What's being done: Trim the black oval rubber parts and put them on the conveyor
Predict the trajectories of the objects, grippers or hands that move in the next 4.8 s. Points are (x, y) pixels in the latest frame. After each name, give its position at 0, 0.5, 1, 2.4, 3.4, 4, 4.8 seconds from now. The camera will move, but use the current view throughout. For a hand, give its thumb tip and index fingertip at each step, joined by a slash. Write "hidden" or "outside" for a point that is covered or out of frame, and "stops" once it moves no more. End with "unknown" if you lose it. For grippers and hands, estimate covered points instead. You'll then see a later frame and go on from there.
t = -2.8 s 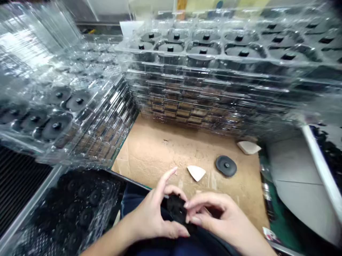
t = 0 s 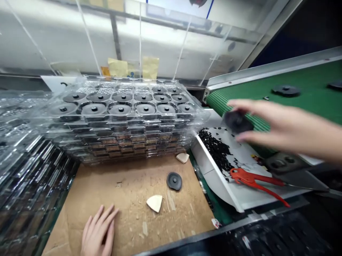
black oval rubber part: (238, 123) (136, 253) (118, 221) (122, 215) (122, 216) (126, 230) outside
cream triangular sponge: (155, 203) (155, 203) (153, 201) (128, 216) (123, 206) (128, 216) outside
left hand: (115, 224)/(118, 212) (119, 247)/(136, 214) (101, 219)/(113, 204) (117, 217)/(114, 205) (117, 218)/(115, 205) (115, 233)/(121, 212) outside/(133, 230)
right hand: (234, 133)/(228, 104) outside/(132, 221) (154, 215)/(151, 199) (128, 211)/(122, 216) (124, 205)/(118, 209) (138, 221)/(130, 214) outside

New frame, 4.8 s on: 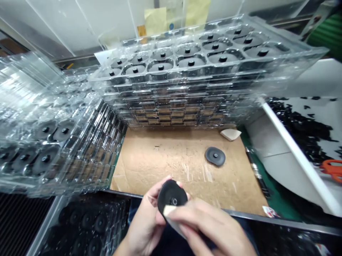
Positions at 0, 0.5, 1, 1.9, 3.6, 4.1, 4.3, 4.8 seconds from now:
black oval rubber part: (173, 201) (178, 202) (183, 205) (169, 195) (183, 206) (181, 209) (176, 218) (171, 195)
cream triangular sponge: (174, 218) (181, 189) (181, 176) (165, 183) (210, 191) (185, 191) (154, 201) (170, 178)
right hand: (185, 216)/(171, 211) (196, 202)/(176, 199) (193, 180)/(178, 174) (179, 186)/(166, 174) (216, 200)/(201, 184) (190, 192)/(171, 193) (184, 199)/(165, 199) (185, 183)/(166, 180)

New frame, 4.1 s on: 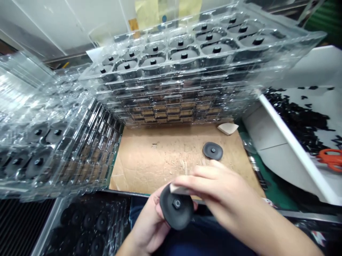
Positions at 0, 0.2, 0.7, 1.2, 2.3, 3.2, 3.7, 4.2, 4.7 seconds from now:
black oval rubber part: (177, 206) (172, 216) (168, 193) (162, 180) (164, 192) (161, 177) (166, 182) (172, 192) (173, 207)
cream triangular sponge: (180, 188) (149, 200) (164, 176) (187, 214) (163, 203) (188, 195) (159, 196) (190, 191) (175, 182)
left hand: (176, 200)/(186, 186) (165, 200)/(175, 180) (158, 199)/(165, 172) (162, 191)/(158, 163) (169, 202)/(164, 172) (150, 177)/(159, 167) (165, 189)/(163, 170) (165, 204)/(166, 172) (173, 196)/(180, 180)
right hand: (185, 189)/(166, 191) (178, 196)/(160, 197) (179, 180)/(161, 179) (191, 203)/(182, 196) (179, 202)/(161, 191) (191, 196)/(185, 188) (173, 197)/(157, 188) (198, 197)/(181, 187) (177, 190)/(158, 191)

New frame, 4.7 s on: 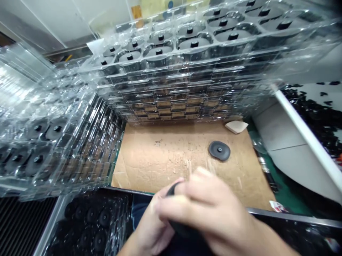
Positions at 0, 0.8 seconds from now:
black oval rubber part: (181, 213) (177, 195)
cream triangular sponge: (183, 186) (162, 171)
left hand: (181, 202)/(187, 184) (166, 194)/(174, 178)
right hand: (187, 197)/(166, 196) (188, 175)/(171, 169)

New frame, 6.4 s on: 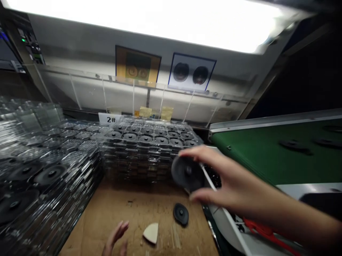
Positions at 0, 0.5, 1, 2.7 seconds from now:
black oval rubber part: (188, 173) outside (129, 235) (134, 250)

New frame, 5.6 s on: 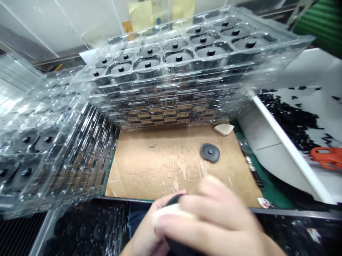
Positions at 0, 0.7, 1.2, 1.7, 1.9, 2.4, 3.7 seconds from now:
black oval rubber part: hidden hidden (158, 187) (159, 190) (162, 182) (169, 210) (169, 192)
cream triangular sponge: (170, 213) (177, 189) (179, 181) (159, 208) (147, 196) (163, 183) hidden
right hand: (198, 215)/(175, 207) (174, 211)/(159, 217) (184, 179)/(176, 177) (166, 196)/(150, 193) (167, 200)/(152, 192) (186, 191)/(168, 193) unknown

